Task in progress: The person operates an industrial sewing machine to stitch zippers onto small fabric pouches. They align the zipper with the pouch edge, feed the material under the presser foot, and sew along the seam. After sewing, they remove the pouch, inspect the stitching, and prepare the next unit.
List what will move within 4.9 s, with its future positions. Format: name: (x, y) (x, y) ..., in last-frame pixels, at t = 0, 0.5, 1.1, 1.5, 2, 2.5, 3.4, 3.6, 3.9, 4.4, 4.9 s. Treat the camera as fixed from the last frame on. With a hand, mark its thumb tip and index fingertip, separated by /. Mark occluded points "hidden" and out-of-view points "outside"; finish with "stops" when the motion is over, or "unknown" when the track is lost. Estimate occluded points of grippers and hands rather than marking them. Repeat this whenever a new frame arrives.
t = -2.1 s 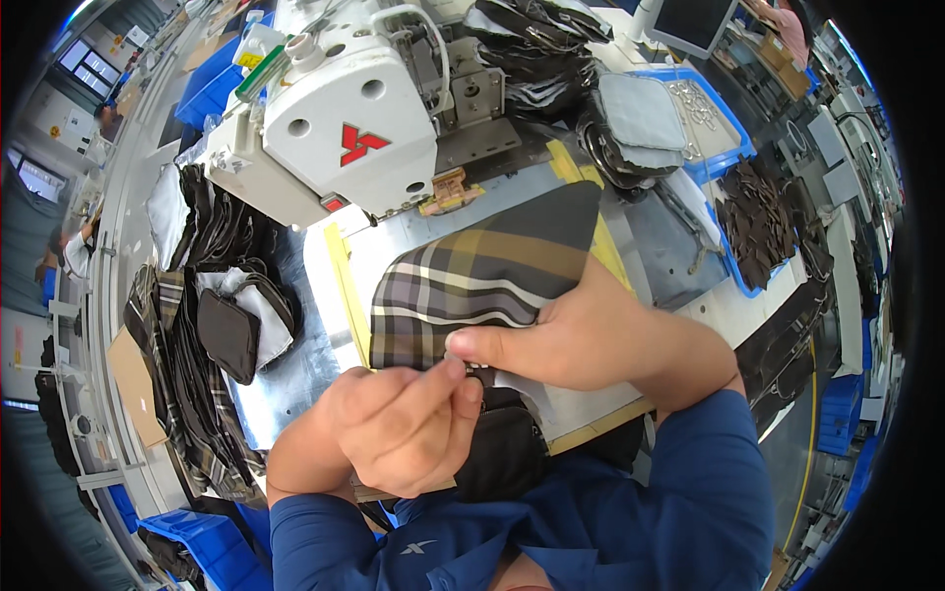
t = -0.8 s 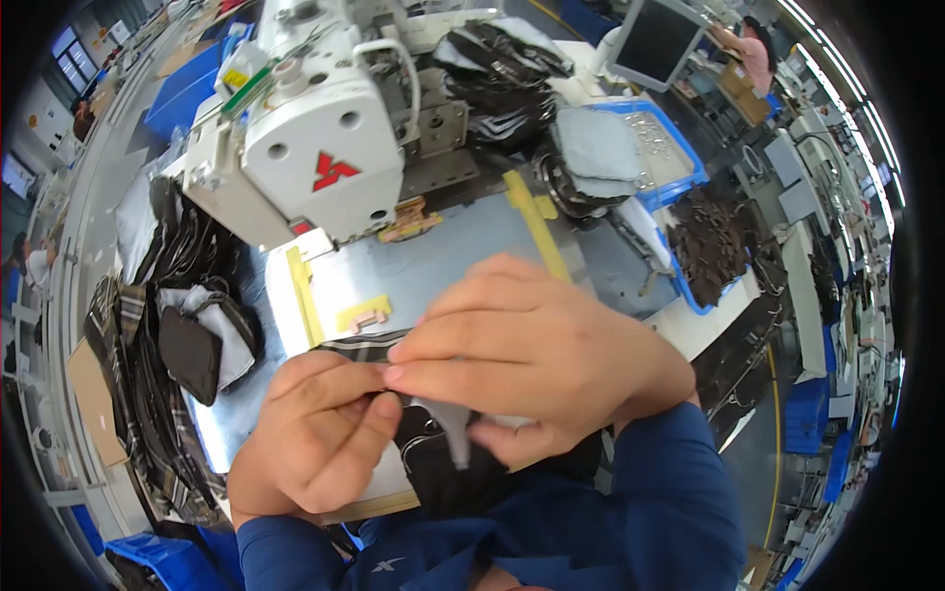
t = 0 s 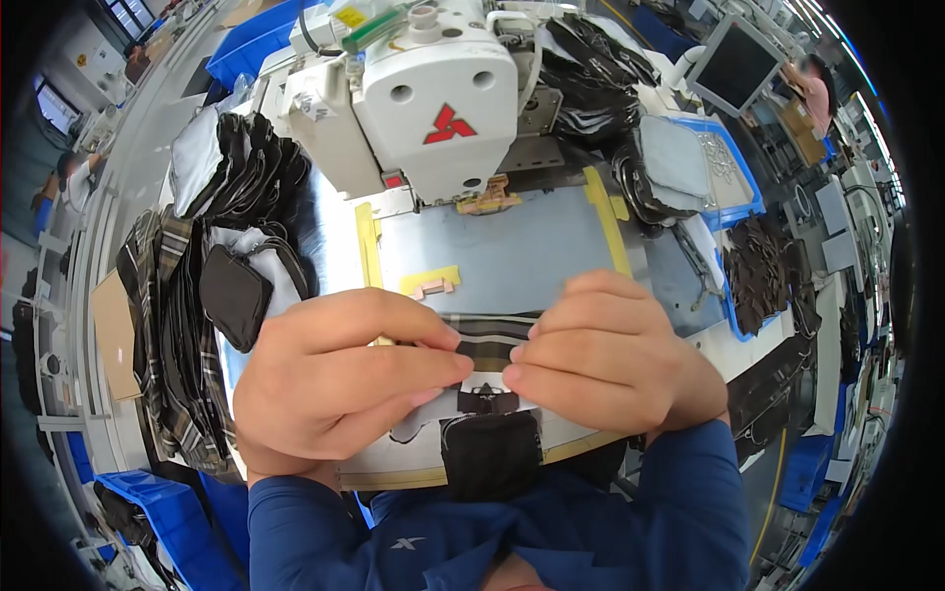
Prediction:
black zipper strip with attached pouch: (489, 411) (490, 420) (491, 395) (486, 397) (478, 396) (480, 383) (513, 341) (514, 337) stops
left hand: (444, 400)/(447, 361) (458, 369)/(475, 366) (509, 395)/(520, 309) (511, 342)/(513, 319) (514, 327)/(521, 306) (512, 284)/(505, 263) (508, 324)/(489, 232) (512, 323)/(489, 231) (512, 327)/(495, 233) (509, 334)/(495, 236) (511, 335)/(496, 236)
right hand: (528, 388)/(528, 365) (532, 390)/(528, 374) (528, 346)/(532, 326) (528, 327)/(534, 314) (522, 329)/(531, 310) (515, 282)/(523, 255) (509, 229)/(531, 230) (509, 230)/(529, 221) (510, 279)/(515, 233) (513, 308)/(509, 243) (513, 306)/(511, 241)

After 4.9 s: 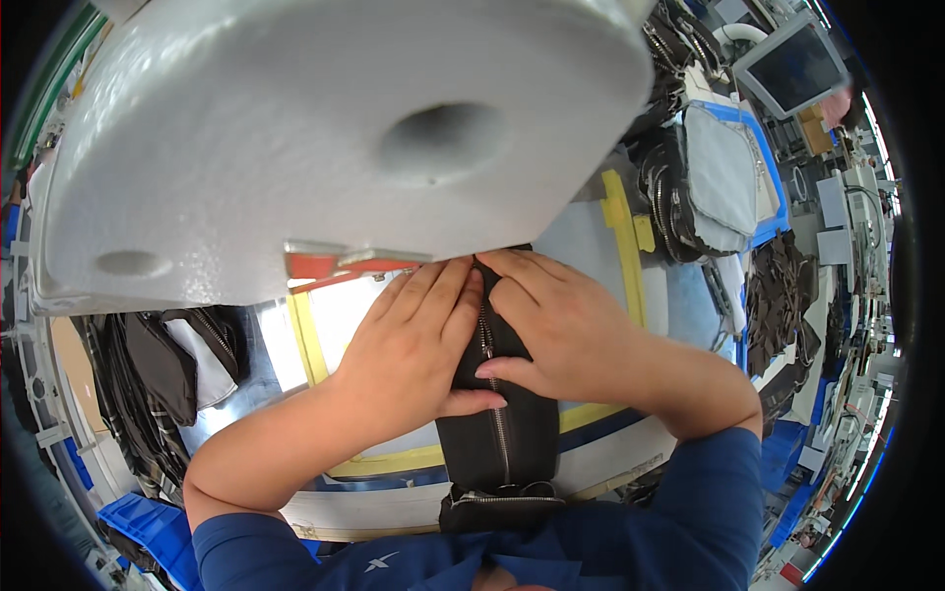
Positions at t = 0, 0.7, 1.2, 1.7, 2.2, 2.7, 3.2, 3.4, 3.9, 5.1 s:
black zipper strip with attached pouch: (498, 409) (485, 394) (478, 387) (492, 392) (497, 402) (498, 402) (497, 395) (497, 394) (487, 389) (458, 397)
small brown tab: hidden hidden (754, 295) (686, 257) (476, 270) (476, 259) (471, 262) (471, 262) (460, 253) hidden
left hand: (490, 398)/(473, 275) (465, 382)/(459, 273) (456, 359)/(453, 267) (477, 367)/(472, 283) (492, 373)/(484, 306) (485, 381)/(491, 337) (480, 362)/(469, 292) (475, 365)/(463, 289) (471, 354)/(445, 282) (459, 371)/(420, 285)
right hand: (493, 369)/(494, 282) (561, 335)/(580, 284) (752, 315)/(753, 294) (699, 260)/(701, 245) (503, 281)/(488, 266) (500, 290)/(491, 275) (500, 293)/(489, 274) (498, 293)/(487, 277) (514, 272)/(479, 268) (476, 294)/(457, 275)

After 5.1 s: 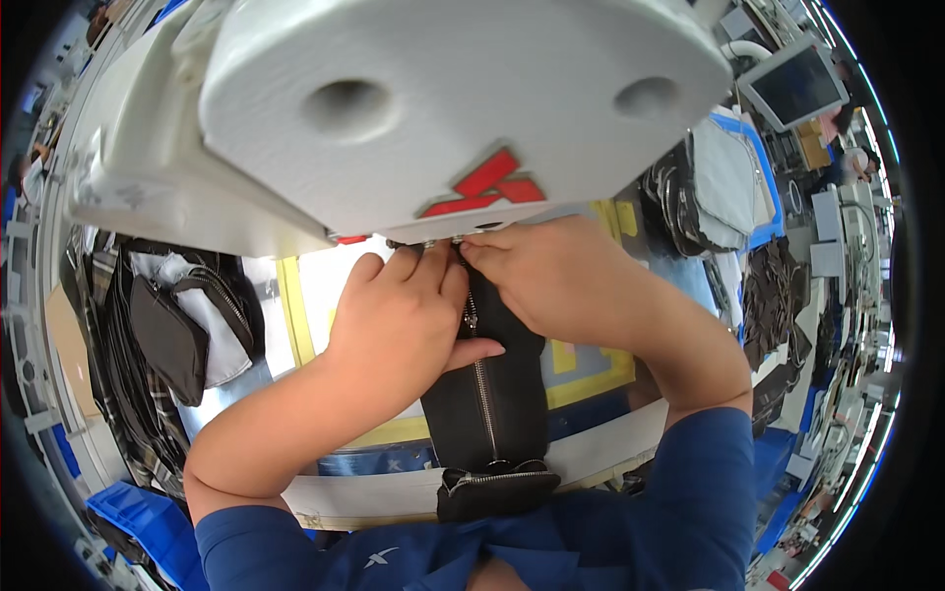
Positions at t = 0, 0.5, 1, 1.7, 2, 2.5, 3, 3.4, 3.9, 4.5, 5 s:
black zipper strip with attached pouch: (480, 375) (481, 377) (496, 365) (515, 373) (517, 378) (517, 379) (520, 377) (520, 378) (518, 377) (507, 366) (485, 371)
metal D-ring: hidden hidden hidden hidden (544, 252) (499, 254) (510, 246) (509, 249) (500, 255) hidden hidden
left hand: (480, 352)/(446, 265) (472, 359)/(447, 260) (488, 356)/(469, 256) (497, 356)/(497, 297) (503, 354)/(501, 284) (501, 361)/(494, 271) (504, 368)/(498, 269) (504, 366)/(497, 268) (497, 355)/(494, 264) (490, 340)/(478, 254) (467, 337)/(452, 247)
right hand: (502, 275)/(483, 257) (502, 281)/(486, 267) (732, 181)/(722, 175) (762, 176)/(761, 172) (577, 241)/(573, 228) (521, 259)/(509, 244) (514, 230)/(516, 231) (534, 262)/(520, 239) (528, 263)/(516, 239) (517, 250)/(509, 240) (495, 257)/(487, 240)

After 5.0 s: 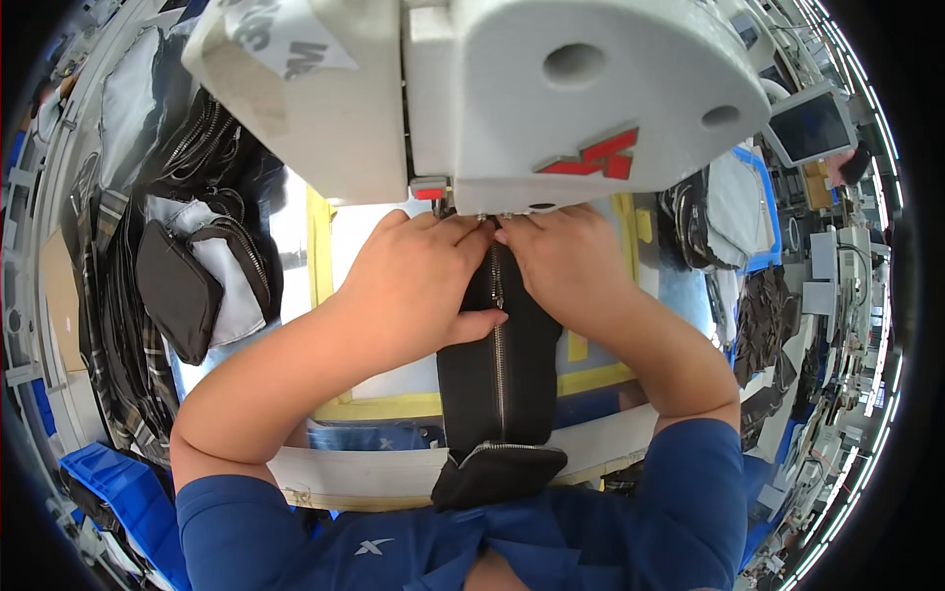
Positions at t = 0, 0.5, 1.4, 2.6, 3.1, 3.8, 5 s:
black zipper strip with attached pouch: (499, 355) (500, 351) (503, 369) (506, 366) (505, 364) (505, 363) (519, 359)
black zip pouch with gray backing: (731, 207) (731, 207) (731, 207) (731, 207) (731, 207) (731, 207) (748, 188)
left hand: (485, 319)/(481, 230) (490, 317)/(480, 230) (505, 365)/(473, 234) (502, 357)/(469, 226) (501, 342)/(478, 217) (501, 341)/(476, 217) (481, 304)/(474, 246)
right hand: (519, 245)/(513, 228) (510, 261)/(508, 227) (486, 322)/(503, 228) (490, 315)/(508, 223) (491, 313)/(508, 222) (492, 311)/(509, 221) (760, 228)/(764, 216)

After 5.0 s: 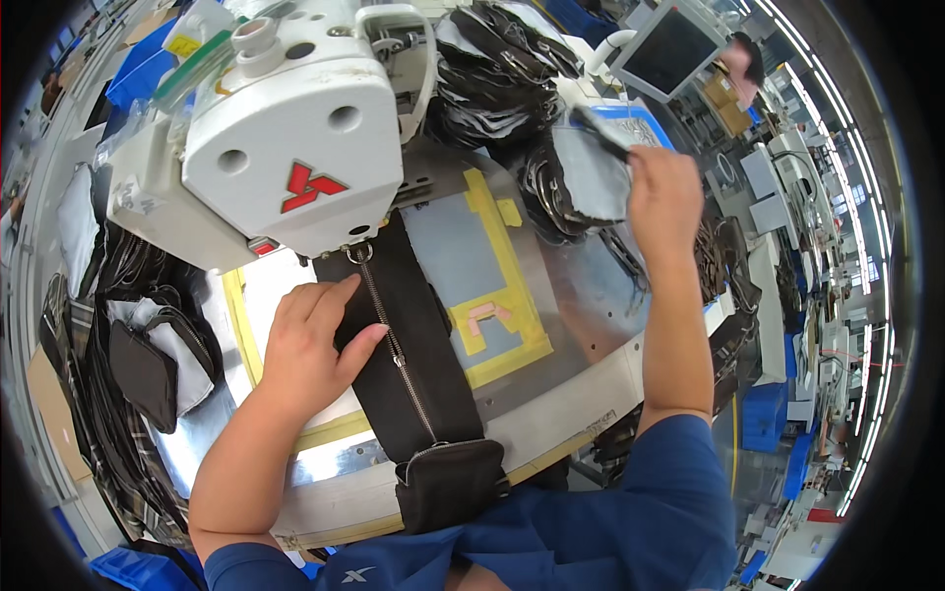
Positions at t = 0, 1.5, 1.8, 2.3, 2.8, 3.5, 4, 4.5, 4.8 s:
black zipper strip with attached pouch: (400, 362) (406, 421) stops
black zip pouch with gray backing: (604, 136) (372, 357) (371, 361) (368, 356) (373, 357) (375, 360) (379, 364) (377, 363) (370, 335)
black zip pouch with gray backing: (589, 176) (589, 131) (556, 175) stops
left hand: (375, 329)/(352, 282) (347, 314)/(335, 307) (351, 326)/(340, 320) (352, 348)/(342, 333) (359, 346)/(355, 329) (360, 341)/(360, 336) (363, 339)/(363, 333) (360, 328)/(358, 322) (341, 288)/(326, 294)
right hand: (629, 167)/(629, 153) (616, 185)/(612, 166) (405, 300)/(390, 264) (399, 332)/(391, 320) (395, 331)/(390, 321) (390, 328)/(388, 315) (388, 325)/(388, 319) (384, 316)/(390, 310) (375, 273)/(383, 268)

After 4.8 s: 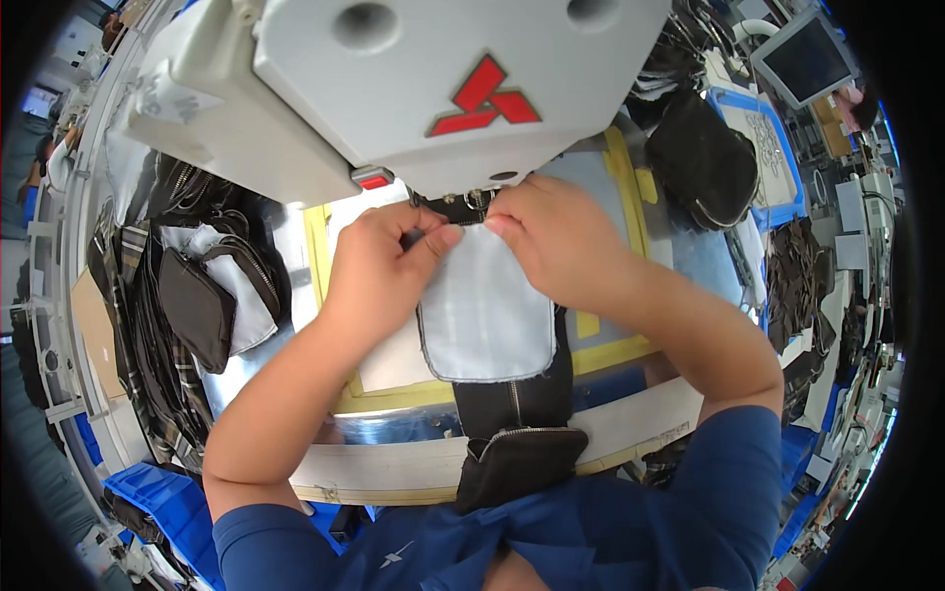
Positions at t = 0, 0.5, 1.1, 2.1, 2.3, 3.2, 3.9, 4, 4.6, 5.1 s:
black zip pouch with gray backing: (486, 301) (486, 269) (452, 255) (483, 258) (489, 259) (499, 255) (513, 258) (512, 259) (504, 255) (495, 252)
left hand: (450, 234)/(430, 238) (425, 212)/(420, 191) (417, 187)/(410, 165) (426, 205)/(423, 176) (427, 210)/(424, 182) (431, 216)/(423, 189) (474, 349)/(487, 263) (488, 346)/(493, 260) (474, 348)/(485, 258) (464, 356)/(483, 264)
right hand: (495, 225)/(505, 221) (493, 188)/(507, 187) (480, 184)/(493, 184) (496, 176)/(514, 175) (498, 173)/(514, 172) (508, 175)/(525, 177) (520, 177)/(529, 176) (520, 175)/(529, 175) (511, 173)/(515, 176) (518, 180)/(507, 172)

